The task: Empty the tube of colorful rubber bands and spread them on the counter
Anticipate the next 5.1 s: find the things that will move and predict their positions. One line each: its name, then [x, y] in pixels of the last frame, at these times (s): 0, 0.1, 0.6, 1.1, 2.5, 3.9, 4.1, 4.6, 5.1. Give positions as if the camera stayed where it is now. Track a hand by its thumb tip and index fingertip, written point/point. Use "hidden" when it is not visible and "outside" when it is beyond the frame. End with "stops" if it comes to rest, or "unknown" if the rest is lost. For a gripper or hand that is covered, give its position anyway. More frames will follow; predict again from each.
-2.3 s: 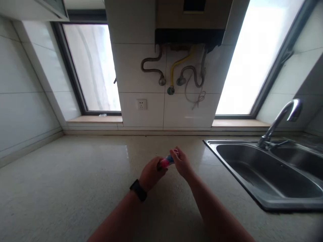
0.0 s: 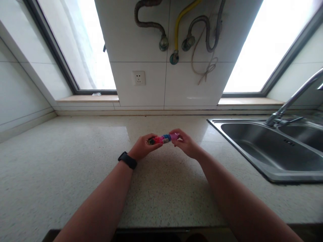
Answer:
clear plastic tube: [159, 140] [159, 140] [159, 139] [160, 140] [164, 145] [158, 138] [159, 139] [161, 142] [157, 139]
pink tube cap: [175, 136] [175, 137] [176, 135] [175, 136] [188, 135] stops
left hand: [162, 145]/[160, 140] [162, 145]/[160, 140] [162, 145]/[160, 140] [163, 145]/[160, 140] [164, 154]/[159, 144] [154, 140]/[159, 134] [155, 141]/[161, 135] [157, 142]/[162, 137] [153, 139]/[158, 134]
right hand: [172, 141]/[171, 135] [173, 143]/[172, 138] [173, 138]/[171, 133] [172, 135]/[171, 133] [176, 135]/[174, 139] [167, 142]/[167, 139] [167, 142]/[167, 140] [166, 143]/[168, 143] [169, 137]/[171, 138]

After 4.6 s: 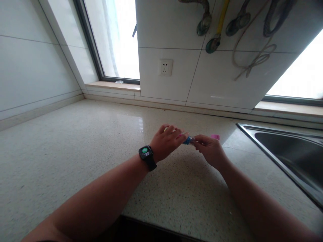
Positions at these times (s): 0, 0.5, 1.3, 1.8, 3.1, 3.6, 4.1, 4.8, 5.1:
clear plastic tube: [186, 140] [181, 136] [177, 138] [194, 133] [182, 129] [181, 129] [182, 127] [189, 134] [185, 135]
bunch of colorful rubber bands: [187, 141] [189, 136] [185, 147] [189, 151] stops
left hand: [182, 139]/[187, 135] [178, 136]/[183, 131] [176, 138]/[190, 134] [176, 137]/[185, 124] [186, 140]/[183, 136] [186, 140]/[183, 136] [185, 140]/[184, 133] [174, 131]/[179, 128] [173, 131]/[178, 131]
right hand: [191, 142]/[191, 143] [195, 137]/[196, 137] [184, 146]/[190, 143] [189, 140]/[194, 132] [212, 125]/[227, 98] [186, 129]/[180, 112] [181, 135]/[183, 122] [185, 137]/[192, 130] [180, 140]/[186, 134]

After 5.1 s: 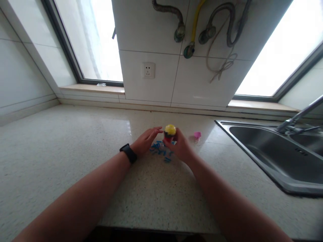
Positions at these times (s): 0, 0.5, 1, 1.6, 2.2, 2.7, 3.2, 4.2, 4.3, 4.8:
clear plastic tube: [170, 134] [167, 135] [178, 129] [181, 127] [178, 127] [178, 127] [177, 130] [182, 126] [181, 125] [179, 127]
left hand: [158, 131]/[163, 131] [159, 132]/[165, 132] [164, 136]/[167, 132] [166, 134]/[166, 131] [165, 132]/[165, 138] [166, 135]/[164, 140] [162, 136]/[161, 140] [166, 134]/[168, 129] [165, 133]/[168, 128] [172, 146]/[173, 127]
right hand: [165, 139]/[170, 133] [163, 141]/[167, 134] [173, 132]/[173, 130] [182, 126]/[179, 127] [176, 131]/[175, 129] [175, 131]/[174, 129] [169, 136]/[173, 132] [181, 125]/[178, 127] [182, 125]/[178, 127] [177, 129]/[175, 129]

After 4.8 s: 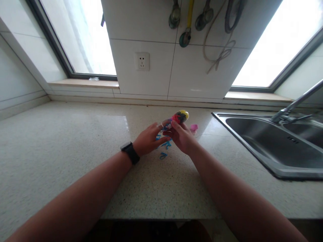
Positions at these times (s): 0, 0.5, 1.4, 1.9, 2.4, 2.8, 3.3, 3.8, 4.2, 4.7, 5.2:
clear plastic tube: [175, 120] [179, 118] [182, 116] [174, 121] [170, 123] [169, 124] [165, 125] [170, 121] [177, 119] [171, 122] [172, 121]
left hand: [169, 139]/[169, 120] [165, 132]/[165, 123] [163, 134]/[164, 123] [157, 132]/[159, 126] [157, 129]/[160, 125] [158, 131]/[161, 127] [158, 130]/[162, 128] [155, 128]/[158, 126] [161, 131]/[165, 120] [160, 125]/[157, 131] [161, 126]/[158, 132]
right hand: [173, 122]/[171, 122] [177, 119]/[175, 120] [178, 118]/[176, 118] [169, 125]/[172, 123] [165, 130]/[170, 124] [163, 133]/[168, 126] [162, 133]/[165, 127] [167, 125]/[168, 123] [174, 120]/[171, 121] [167, 125]/[165, 124] [167, 125]/[166, 123]

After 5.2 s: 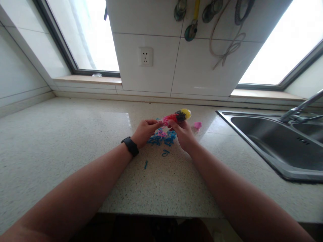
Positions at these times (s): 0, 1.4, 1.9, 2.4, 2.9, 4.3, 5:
right hand: [170, 122]/[169, 121] [170, 122]/[170, 123] [171, 123]/[170, 122] [172, 122]/[171, 122] [168, 126]/[167, 125] [172, 123]/[179, 116] [173, 123]/[179, 117]

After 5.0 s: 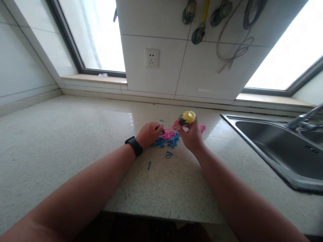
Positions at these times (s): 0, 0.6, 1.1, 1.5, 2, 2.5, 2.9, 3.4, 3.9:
left hand: [163, 126]/[163, 133] [163, 126]/[163, 133] [162, 126]/[163, 131] [162, 126]/[162, 131] [164, 127]/[164, 132] [166, 128]/[172, 120] [170, 137]/[177, 120] [165, 133]/[173, 124] [167, 128]/[166, 125]
right hand: [176, 125]/[183, 119] [177, 125]/[184, 120] [178, 125]/[185, 121] [176, 127]/[183, 121] [181, 122]/[184, 120] [185, 118]/[183, 118] [177, 123]/[177, 122] [183, 119]/[180, 119] [182, 119]/[181, 119]

